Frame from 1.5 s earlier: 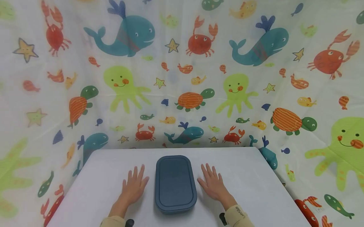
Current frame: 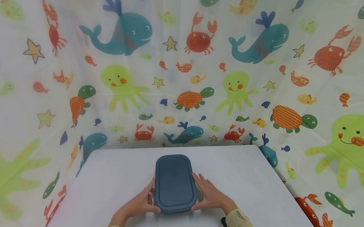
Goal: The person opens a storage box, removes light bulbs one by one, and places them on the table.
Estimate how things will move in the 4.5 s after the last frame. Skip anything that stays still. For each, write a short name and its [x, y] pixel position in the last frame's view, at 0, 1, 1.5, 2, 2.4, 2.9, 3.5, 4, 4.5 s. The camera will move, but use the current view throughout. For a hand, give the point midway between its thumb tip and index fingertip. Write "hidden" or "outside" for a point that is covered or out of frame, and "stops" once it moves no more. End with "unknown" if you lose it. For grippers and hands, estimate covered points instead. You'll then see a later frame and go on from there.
dark blue box lid: [175, 182] [176, 182] [172, 180] [162, 183] [157, 183] [148, 185] [138, 190] [132, 192] [129, 194]
left hand: [154, 192] [156, 193] [152, 191] [142, 197] [138, 198] [128, 204] [115, 211] [111, 214] [109, 218]

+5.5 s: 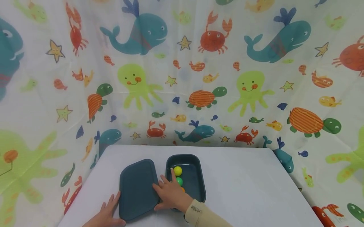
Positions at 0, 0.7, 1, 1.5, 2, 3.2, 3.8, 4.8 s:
left hand: [119, 209] [120, 204] [131, 188] [159, 178] [168, 182] [168, 183] unknown
right hand: [150, 199] [149, 195] [155, 184] [167, 174] [176, 171] [176, 166] stops

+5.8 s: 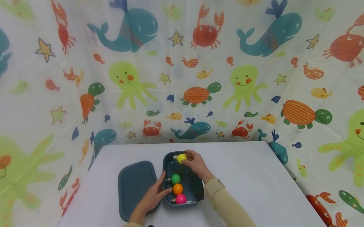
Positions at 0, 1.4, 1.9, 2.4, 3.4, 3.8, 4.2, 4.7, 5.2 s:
yellow light bulb: [181, 158] [205, 156] [211, 159] [213, 161] stops
right hand: [180, 156] [205, 154] [211, 158] [213, 160] [213, 160] [214, 157] [212, 152] [199, 146] [191, 146]

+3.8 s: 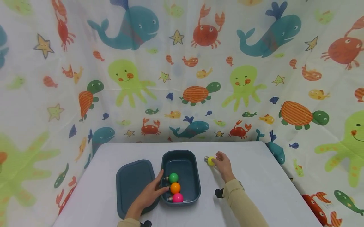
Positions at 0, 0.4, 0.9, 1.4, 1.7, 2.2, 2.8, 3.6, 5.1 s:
right hand: [212, 156] [211, 151] [198, 145] [190, 145] [185, 148] [176, 157] [172, 163] [169, 172] [170, 173]

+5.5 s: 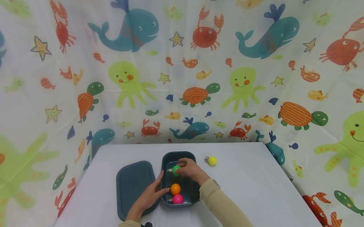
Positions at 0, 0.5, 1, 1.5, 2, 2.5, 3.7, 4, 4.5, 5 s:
green light bulb: [176, 170] [182, 163] [190, 161] [204, 163] [209, 168] stops
right hand: [173, 168] [180, 159] [189, 157] [203, 159] [209, 165] [209, 167] [210, 165] [207, 160] [197, 155] [191, 155]

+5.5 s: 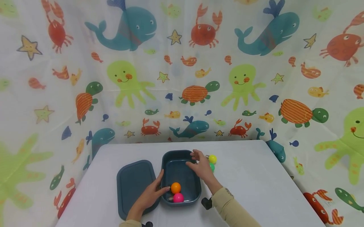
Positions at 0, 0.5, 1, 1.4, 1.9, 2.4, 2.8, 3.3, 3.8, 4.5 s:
right hand: [186, 157] [182, 162] [177, 168] [176, 171] [173, 176] [173, 177] [172, 180] [171, 184] [171, 185] [174, 177]

